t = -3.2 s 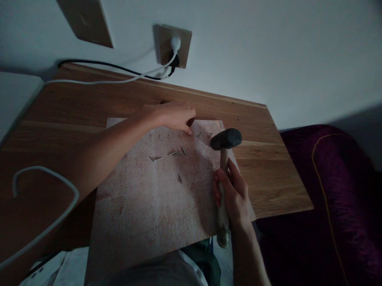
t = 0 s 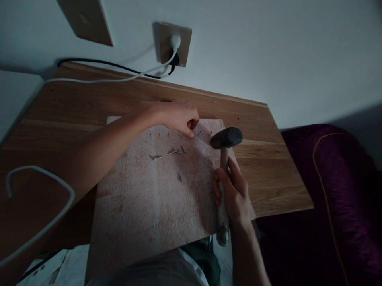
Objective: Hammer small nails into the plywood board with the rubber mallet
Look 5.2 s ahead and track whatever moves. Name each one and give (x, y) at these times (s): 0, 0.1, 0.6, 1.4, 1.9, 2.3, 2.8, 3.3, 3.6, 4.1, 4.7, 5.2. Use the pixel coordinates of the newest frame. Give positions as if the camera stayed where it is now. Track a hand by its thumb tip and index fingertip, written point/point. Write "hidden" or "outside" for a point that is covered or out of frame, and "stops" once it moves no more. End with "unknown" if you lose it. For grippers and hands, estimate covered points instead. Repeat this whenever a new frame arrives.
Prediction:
black rubber mallet with wooden handle: (224, 160) (225, 161) (224, 161) (212, 149) (210, 152) (209, 152) (207, 152) (209, 151) (205, 152) (209, 153) stops
left hand: (189, 134)/(190, 134) (190, 134)/(190, 132) (191, 132)/(192, 130) (190, 135)/(186, 132) (191, 134)/(192, 137) (189, 135)/(191, 136) (187, 137)/(185, 133) (188, 133)/(195, 135) (184, 133)/(185, 132) (182, 141)/(184, 141) (178, 139)/(177, 134) (184, 134)/(186, 138)
right hand: (217, 168)/(214, 162) (217, 167)/(214, 162) (216, 166)/(215, 165) (205, 153)/(204, 144) (202, 158)/(200, 151) (201, 157)/(201, 147) (201, 160)/(199, 161) (203, 160)/(201, 155) (198, 164)/(197, 156) (203, 164)/(203, 156) stops

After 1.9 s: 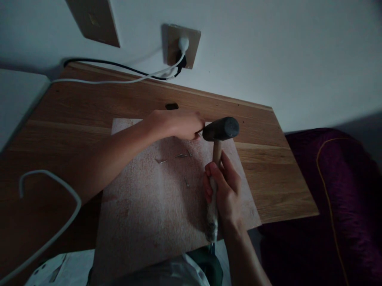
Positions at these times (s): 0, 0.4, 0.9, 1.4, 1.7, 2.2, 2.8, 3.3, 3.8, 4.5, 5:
small silver nail: (199, 132) (200, 131) hidden hidden hidden hidden hidden hidden (191, 122) stops
left hand: (197, 137)/(197, 139) (194, 137)/(196, 139) (192, 140)/(190, 135) (193, 135)/(200, 137) (190, 136)/(190, 135) (188, 144)/(190, 144) (184, 141)/(182, 136) (190, 137)/(191, 140) (185, 128)/(189, 133) stops
right hand: (209, 162)/(206, 155) (208, 162)/(207, 151) (209, 165)/(207, 165) (211, 165)/(209, 160) (205, 169)/(204, 161) (210, 169)/(210, 161) (210, 168)/(210, 160) (210, 168)/(210, 160) (209, 169)/(210, 158) (209, 168)/(210, 159) (210, 168)/(210, 161)

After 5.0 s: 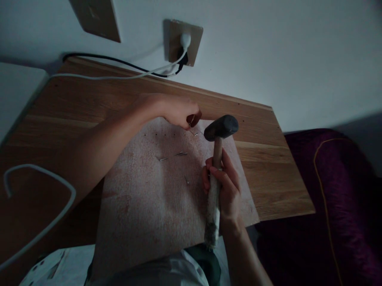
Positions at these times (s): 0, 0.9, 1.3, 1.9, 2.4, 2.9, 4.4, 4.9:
left hand: (187, 128)/(191, 130) (186, 132)/(197, 136) (186, 131)/(195, 135) (190, 134)/(196, 135) (190, 135)/(199, 136) (190, 134)/(197, 135) (184, 132)/(192, 133) (186, 132)/(191, 132)

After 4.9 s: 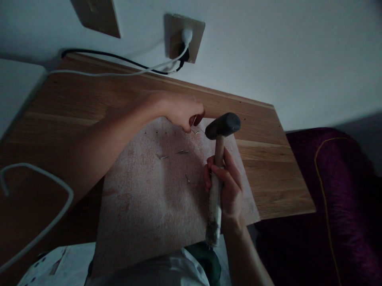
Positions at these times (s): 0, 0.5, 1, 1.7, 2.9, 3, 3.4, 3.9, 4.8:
black rubber mallet with wooden handle: (219, 155) (219, 154) (213, 156) (213, 148) (219, 135) (219, 135) (219, 134) (218, 137) (218, 138)
small silver nail: (194, 121) (194, 122) (189, 116) hidden (184, 129) (184, 130) (184, 128) (185, 121) (186, 122)
left hand: (187, 130)/(192, 129) (191, 129)/(193, 128) (187, 127)/(195, 121) (180, 119)/(187, 118) (182, 133)/(183, 131) stops
right hand: (212, 164)/(213, 159) (212, 165)/(212, 157) (207, 166)/(206, 153) (207, 161)/(201, 144) (217, 147)/(209, 125) (218, 147)/(209, 125) (217, 147)/(208, 125) stops

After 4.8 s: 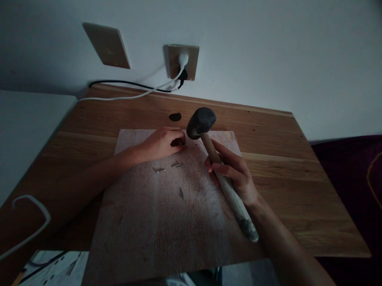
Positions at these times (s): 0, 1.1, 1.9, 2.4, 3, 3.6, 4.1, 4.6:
black rubber mallet with wooden handle: (213, 154) (213, 154) (213, 154) (212, 155) (213, 154) (209, 161) (220, 151) (219, 150)
left hand: (183, 145)/(181, 147) (180, 146)/(181, 147) (183, 146)/(183, 148) (184, 143)/(185, 145) (184, 144)/(184, 147) (186, 148)/(185, 124) (185, 152)/(184, 133) (182, 167)/(181, 145)

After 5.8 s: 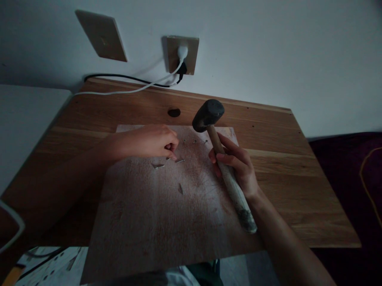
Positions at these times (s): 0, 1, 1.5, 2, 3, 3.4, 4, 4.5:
black rubber mallet with wooden handle: (218, 147) (218, 144) (210, 146) (209, 146) (209, 147) (209, 147) (207, 149) (205, 151)
small silver nail: (168, 157) (169, 135) (169, 137) (169, 138) (169, 141) stops
left hand: (178, 158)/(167, 156) (171, 137)/(172, 139) (171, 138)/(171, 140) (172, 138)/(173, 141) (170, 142)/(173, 143) (173, 142)/(171, 141) (172, 144)/(171, 141) (170, 143)/(171, 143)
right hand: (215, 156)/(206, 134) (214, 146)/(205, 136) (206, 154)/(199, 135) (207, 156)/(199, 133) (206, 156)/(197, 133) (206, 156)/(196, 133) (204, 160)/(194, 134) (203, 163)/(193, 135)

